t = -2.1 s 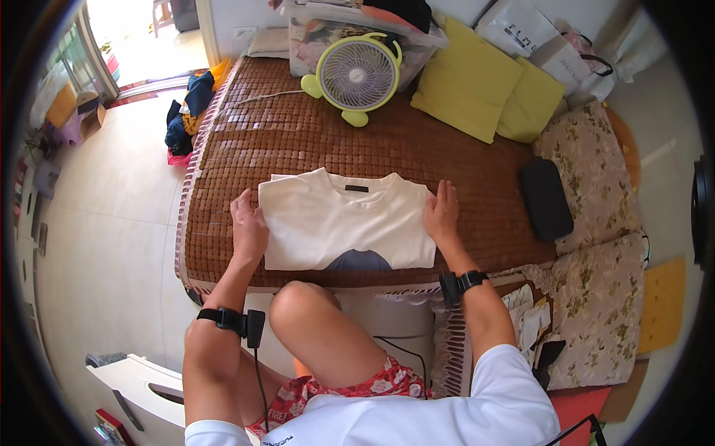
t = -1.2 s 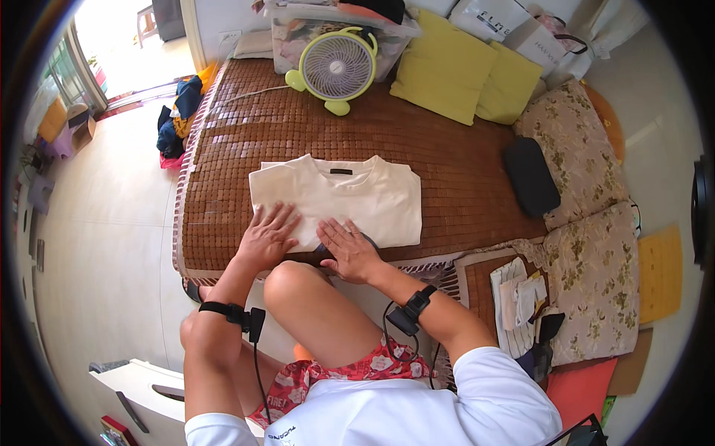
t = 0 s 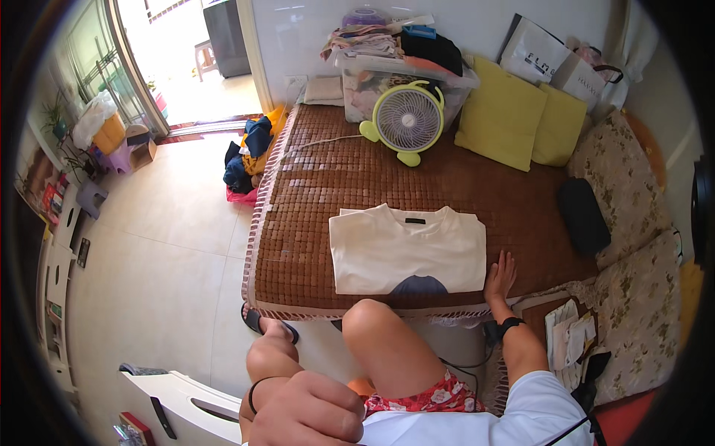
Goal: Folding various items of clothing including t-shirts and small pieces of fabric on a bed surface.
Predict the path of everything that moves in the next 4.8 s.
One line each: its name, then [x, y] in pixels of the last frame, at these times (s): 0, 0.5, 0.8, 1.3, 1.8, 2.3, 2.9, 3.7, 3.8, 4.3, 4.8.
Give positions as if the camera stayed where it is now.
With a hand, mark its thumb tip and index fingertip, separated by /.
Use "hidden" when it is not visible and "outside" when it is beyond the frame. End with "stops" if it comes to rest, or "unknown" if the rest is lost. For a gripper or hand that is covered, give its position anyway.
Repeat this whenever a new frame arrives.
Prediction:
folded yellow cloth: hidden hidden hidden hidden hidden [590, 335] [590, 335] [578, 327] [580, 328] [616, 283] [414, 236]
small white cloth: hidden hidden hidden hidden hidden [595, 331] [595, 331] [584, 324] [586, 325] [610, 280] [414, 214]
left hand: outside outside [316, 379]/[331, 371] [348, 236]/[341, 211] [331, 228]/[333, 212] [320, 243]/[316, 255] [315, 235]/[315, 239] [233, 250]/[233, 251] [236, 247]/[236, 248] [304, 248]/[304, 249] [309, 256]/[310, 255]
right hand: [495, 263]/[504, 250] [474, 213]/[472, 205] [382, 203]/[379, 197] [376, 207]/[380, 206] [424, 288]/[419, 274] [483, 353]/[477, 336] [616, 352]/[620, 346] [581, 328]/[579, 338] [584, 329]/[581, 336] [609, 285]/[620, 279] [427, 219]/[423, 211]

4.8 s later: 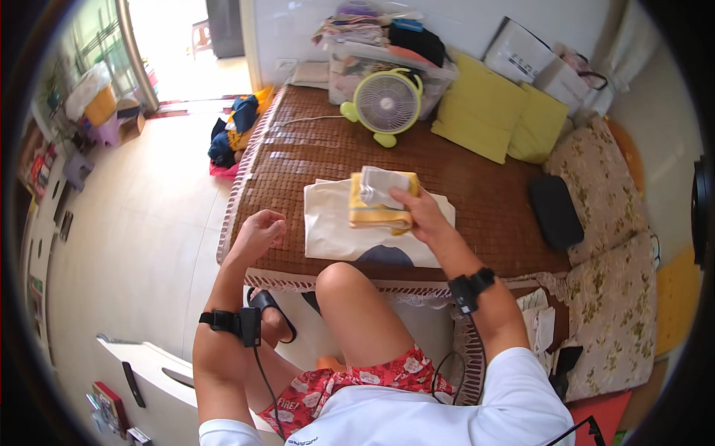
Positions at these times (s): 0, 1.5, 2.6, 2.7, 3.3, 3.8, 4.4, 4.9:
folded yellow cloth: [382, 207] [347, 220] stops
small white cloth: [383, 186] [343, 211] stops
folded navy clothes stack: [537, 405] [537, 405] [537, 405] [537, 405] [528, 405] [530, 404] [547, 390] [555, 394]
left hand: [282, 221]/[283, 221] [307, 228]/[305, 232] [281, 201]/[274, 210] [280, 201]/[274, 209] [276, 198]/[272, 206] [288, 194]/[283, 202] [265, 193]/[262, 200] [324, 208]/[308, 217]
right hand: [395, 192]/[392, 185] [428, 227]/[426, 226] [549, 417]/[540, 421] [542, 423]/[530, 429] [527, 412]/[521, 421] [523, 413]/[516, 415] [544, 410]/[548, 419] [452, 266]/[452, 264]

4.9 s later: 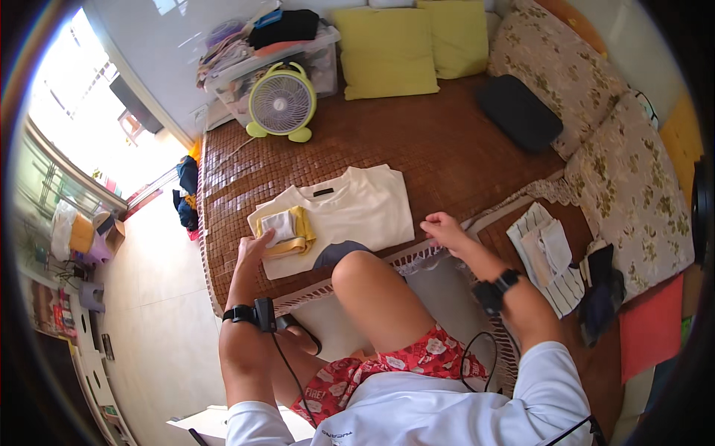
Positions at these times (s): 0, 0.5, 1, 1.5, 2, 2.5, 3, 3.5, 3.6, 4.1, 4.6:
cream t-shirt with blue print: [335, 220] [333, 216] [342, 214] [531, 185] [594, 272] stops
folded yellow cloth: [288, 232] [287, 233] [298, 231] [463, 153] [566, 240] [570, 246] [570, 246] [570, 245] [569, 238] [565, 234] [631, 272]
small white cloth: [277, 227] [276, 226] [287, 221] [460, 138] [572, 234] [583, 224] stops
left hand: [272, 231]/[268, 243] [266, 232]/[267, 233] [264, 228]/[267, 219] [445, 132]/[442, 110] [578, 218]/[566, 188] [398, 181]/[392, 176] [237, 242]/[240, 242] [233, 254]/[234, 253] [240, 250]/[240, 249] [258, 245]/[259, 244] [263, 243]/[265, 242]
right hand: [421, 224]/[425, 220] [370, 202]/[380, 196] [381, 191]/[378, 189] [573, 213]/[570, 205] [615, 312]/[616, 310] [553, 276]/[550, 271] [585, 231]/[583, 229] [570, 243]/[572, 238] [566, 252]/[570, 236] [567, 254]/[568, 242] [628, 280]/[633, 271]

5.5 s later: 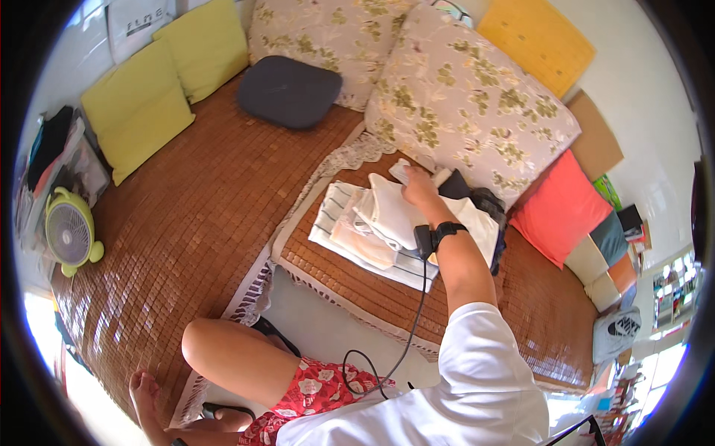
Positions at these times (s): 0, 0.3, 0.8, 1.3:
small white cloth: [401, 171] [405, 169] [461, 187] hidden
left hand: [143, 372]/[143, 371] [146, 390]/[146, 389] [144, 370]/[145, 369] [146, 355]/[148, 352]
right hand: [405, 186]/[407, 166] [407, 181]/[407, 167] [470, 203]/[470, 182] [402, 232]/[406, 213]

